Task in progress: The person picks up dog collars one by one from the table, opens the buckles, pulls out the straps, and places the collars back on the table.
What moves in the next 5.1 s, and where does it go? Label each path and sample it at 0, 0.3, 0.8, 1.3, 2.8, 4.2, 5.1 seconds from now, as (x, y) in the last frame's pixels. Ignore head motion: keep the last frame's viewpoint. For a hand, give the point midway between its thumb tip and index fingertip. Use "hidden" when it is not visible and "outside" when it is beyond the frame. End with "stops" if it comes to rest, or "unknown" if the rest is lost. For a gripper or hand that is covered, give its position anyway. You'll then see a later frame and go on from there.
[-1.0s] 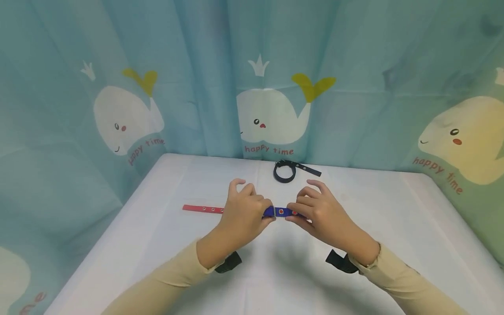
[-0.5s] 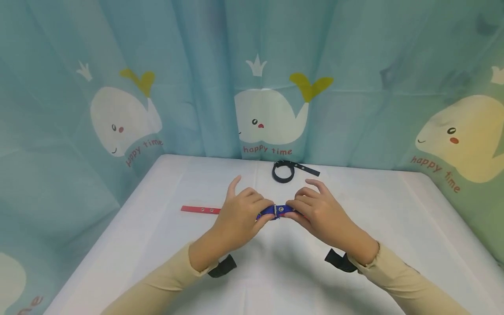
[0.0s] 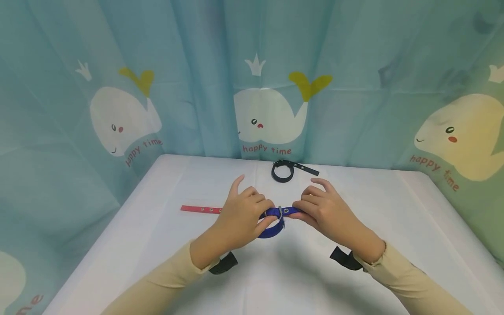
blue dog collar: (274, 219) (269, 221) (273, 216) (272, 216) (275, 215) (276, 210) (278, 208)
right hand: (292, 213) (290, 215) (278, 215) (279, 214) (281, 218) (284, 210) (288, 207)

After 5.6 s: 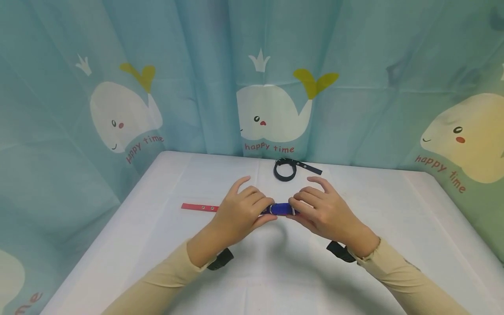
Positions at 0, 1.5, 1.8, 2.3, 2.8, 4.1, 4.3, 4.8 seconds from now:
blue dog collar: (280, 209) (277, 222) (278, 215) (280, 224) (299, 214) (256, 229) stops
left hand: (275, 212) (277, 213) (278, 213) (276, 214) (252, 215) (186, 222) (183, 221) (181, 219)
right hand: (289, 209) (287, 210) (287, 211) (286, 211) (299, 214) (320, 235) stops

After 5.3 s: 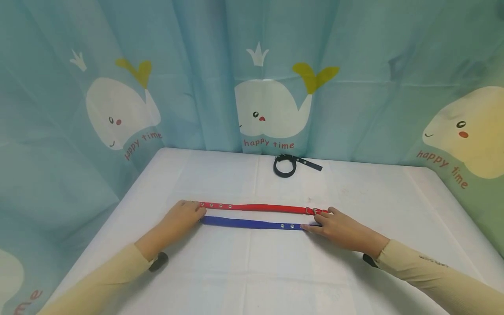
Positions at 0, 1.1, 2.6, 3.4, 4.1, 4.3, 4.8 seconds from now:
black dog collar: (288, 164) (288, 164) (293, 171) (286, 181) (286, 186) (288, 207) (286, 206)
left hand: (199, 219) (260, 171) (285, 179) (272, 190) (278, 202) (284, 208) (280, 207)
right hand: (314, 231) (308, 171) (298, 185) (298, 195) (295, 208) (289, 209) (293, 207)

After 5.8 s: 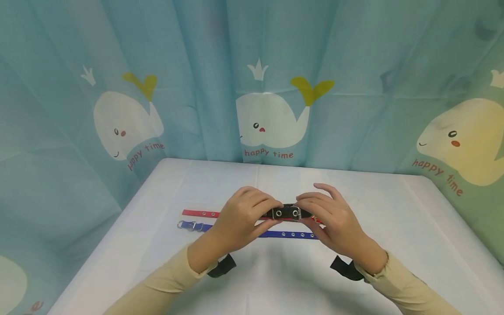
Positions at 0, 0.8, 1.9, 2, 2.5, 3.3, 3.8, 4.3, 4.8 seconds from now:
black dog collar: (287, 213) (285, 219) (284, 220) (283, 220) (282, 225) stops
left hand: (281, 216) (285, 220) (281, 222) stops
right hand: (297, 213) (290, 218) (288, 224) (287, 226) (284, 227) (287, 225) (285, 224) (284, 224) (283, 235)

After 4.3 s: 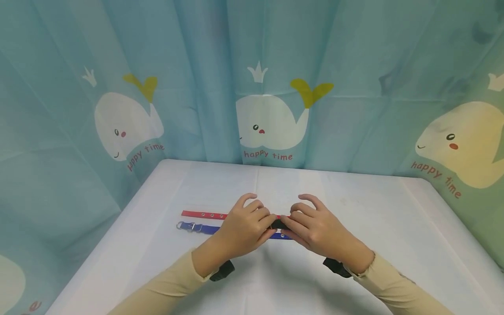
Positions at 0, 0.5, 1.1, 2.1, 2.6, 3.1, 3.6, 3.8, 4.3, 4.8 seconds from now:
black dog collar: (279, 224) (278, 224) (281, 229) (280, 229) (278, 229) (278, 235) (277, 237) (277, 239) (280, 234) (278, 230)
left hand: (274, 224) (276, 224) (270, 225) (278, 229) (276, 230) (279, 235) (277, 236) (278, 236) (277, 232) (274, 230)
right hand: (283, 225) (281, 236) (292, 228) (286, 231) (283, 231) (282, 235) (279, 236) (281, 237) (281, 234) (285, 231)

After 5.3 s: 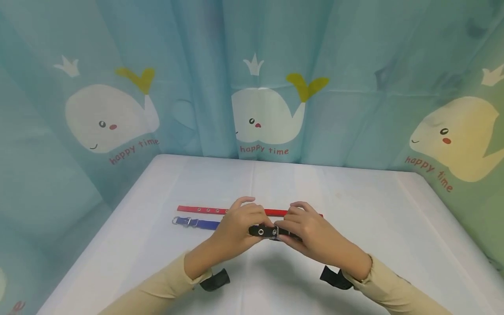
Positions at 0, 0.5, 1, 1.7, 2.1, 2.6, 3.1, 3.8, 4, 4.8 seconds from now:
black dog collar: (272, 232) (276, 226) (273, 229) (280, 219) (279, 215) (278, 208) (275, 208) (276, 208) (277, 212) (277, 215)
left hand: (272, 231) (275, 225) (273, 226) (278, 223) (272, 216) (271, 211) (267, 210) (268, 208) (274, 214) (273, 218)
right hand: (276, 234) (280, 225) (276, 228) (283, 221) (290, 218) (286, 214) (283, 209) (285, 212) (284, 213) (282, 217)

